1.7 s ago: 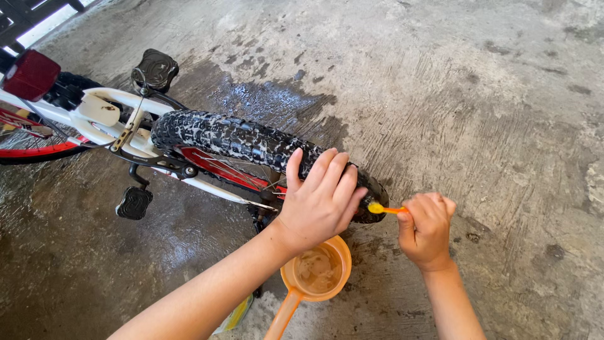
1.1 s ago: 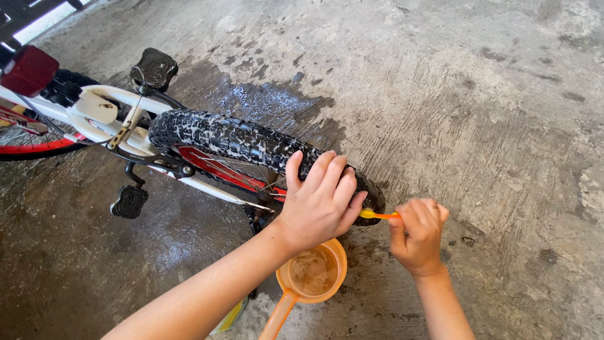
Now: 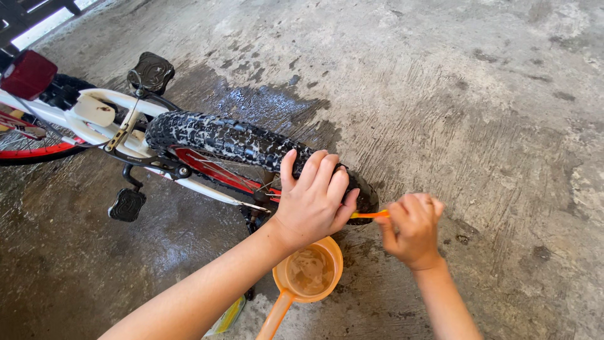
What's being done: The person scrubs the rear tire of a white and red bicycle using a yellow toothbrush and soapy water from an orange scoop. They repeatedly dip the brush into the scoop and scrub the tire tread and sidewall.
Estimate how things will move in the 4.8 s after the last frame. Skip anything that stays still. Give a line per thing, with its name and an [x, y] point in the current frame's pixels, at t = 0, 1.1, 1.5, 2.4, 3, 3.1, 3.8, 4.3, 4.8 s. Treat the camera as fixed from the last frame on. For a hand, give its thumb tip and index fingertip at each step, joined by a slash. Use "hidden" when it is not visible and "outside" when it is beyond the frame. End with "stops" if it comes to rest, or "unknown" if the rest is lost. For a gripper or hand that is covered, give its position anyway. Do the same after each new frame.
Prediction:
yellow and orange toothbrush: [375, 215] [387, 212] [383, 210] [378, 196] [361, 180] [354, 173] [373, 195] [368, 184] [375, 201]
left hand: [355, 191]/[341, 174] [355, 186]/[342, 178] [350, 186]/[343, 179] [340, 191]/[347, 161] [336, 185]/[338, 153] stops
right hand: [382, 214]/[395, 214] [386, 215]/[385, 227] [382, 218]/[382, 231] [378, 199]/[383, 218] [369, 193]/[374, 214] [367, 193]/[375, 216] [375, 203]/[376, 229] [374, 206]/[375, 232] [375, 212]/[373, 234]

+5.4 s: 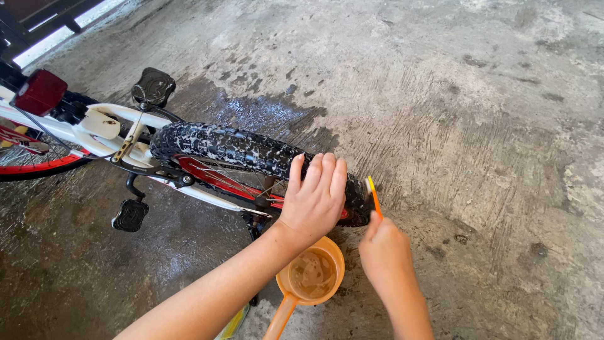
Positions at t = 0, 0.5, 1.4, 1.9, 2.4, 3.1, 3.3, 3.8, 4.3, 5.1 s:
yellow and orange toothbrush: [376, 200] [378, 213] [381, 224] [392, 231] [392, 229] [400, 230] [395, 203] [398, 203] [361, 170] [352, 148]
bicycle rear wheel with black tire and red rim: [260, 174] [261, 175] [270, 172] [268, 174] [269, 173] [271, 174] [270, 171] [277, 180] [281, 184] [269, 183]
left hand: [338, 188]/[338, 159] [337, 190]/[339, 159] [346, 187]/[341, 160] [359, 198]/[345, 162] [361, 194]/[365, 175] [363, 215]/[360, 185] [360, 212]/[358, 184] [330, 205]/[326, 161] [272, 177]/[248, 129] [245, 135]/[238, 128]
right hand: [372, 221]/[373, 242] [375, 227]/[376, 243] [373, 238]/[371, 249] [389, 235]/[393, 231] [393, 225]/[399, 220] [385, 225]/[400, 219] [362, 226]/[378, 203] [360, 213]/[377, 192] [346, 209]/[365, 168] [355, 151]/[343, 140]

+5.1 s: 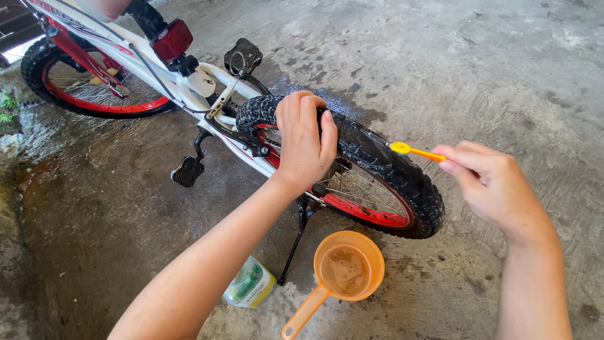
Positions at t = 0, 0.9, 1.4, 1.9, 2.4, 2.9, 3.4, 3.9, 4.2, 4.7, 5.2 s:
yellow and orange toothbrush: [427, 154] [424, 137] [406, 129] [423, 136] [423, 146] [411, 154] [394, 132] [394, 139] [427, 166] [423, 162] [444, 158]
bicycle rear wheel with black tire and red rim: [338, 166] [343, 167] [344, 169] [344, 169] [350, 165] [350, 165] [347, 160] [343, 160] [345, 161] [343, 164] [342, 165]
left hand: [328, 115]/[324, 107] [321, 125]/[324, 107] [315, 125]/[318, 97] [315, 124]/[318, 101] [359, 127]/[328, 101] [351, 128]/[329, 106] [345, 128]/[337, 114] [342, 129]/[335, 114] [341, 128]/[335, 115] [351, 129]/[339, 116] [368, 142]/[344, 120]
right hand: [431, 157]/[419, 144] [425, 139]/[408, 129] [410, 130]/[394, 121] [436, 137]/[414, 133] [429, 146]/[410, 143] [425, 156]/[408, 150] [408, 139]/[395, 127] [415, 149]/[402, 140] [429, 164]/[410, 157] [434, 163]/[419, 160] [449, 171]/[429, 156]

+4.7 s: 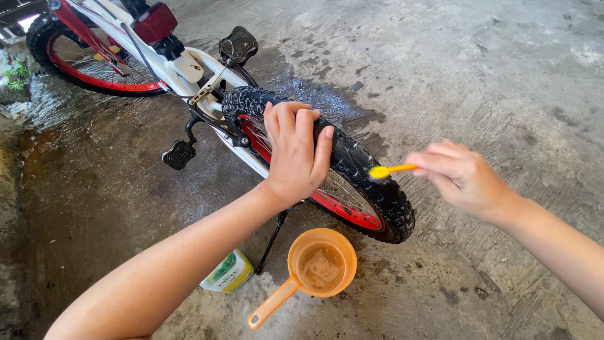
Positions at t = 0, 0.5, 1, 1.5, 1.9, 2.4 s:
yellow and orange toothbrush: [404, 168] [419, 167] [400, 187] [428, 190] [403, 191] [416, 203]
left hand: [329, 130]/[317, 116] [344, 144]/[321, 120] [343, 145]/[319, 121] [316, 124]/[326, 115] [315, 122]/[325, 111] [357, 156]/[360, 133]
right hand: [415, 171]/[400, 166] [424, 180]/[404, 164] [397, 201]/[387, 182] [428, 212]/[404, 176] [442, 209]/[420, 179] [437, 218]/[420, 189]

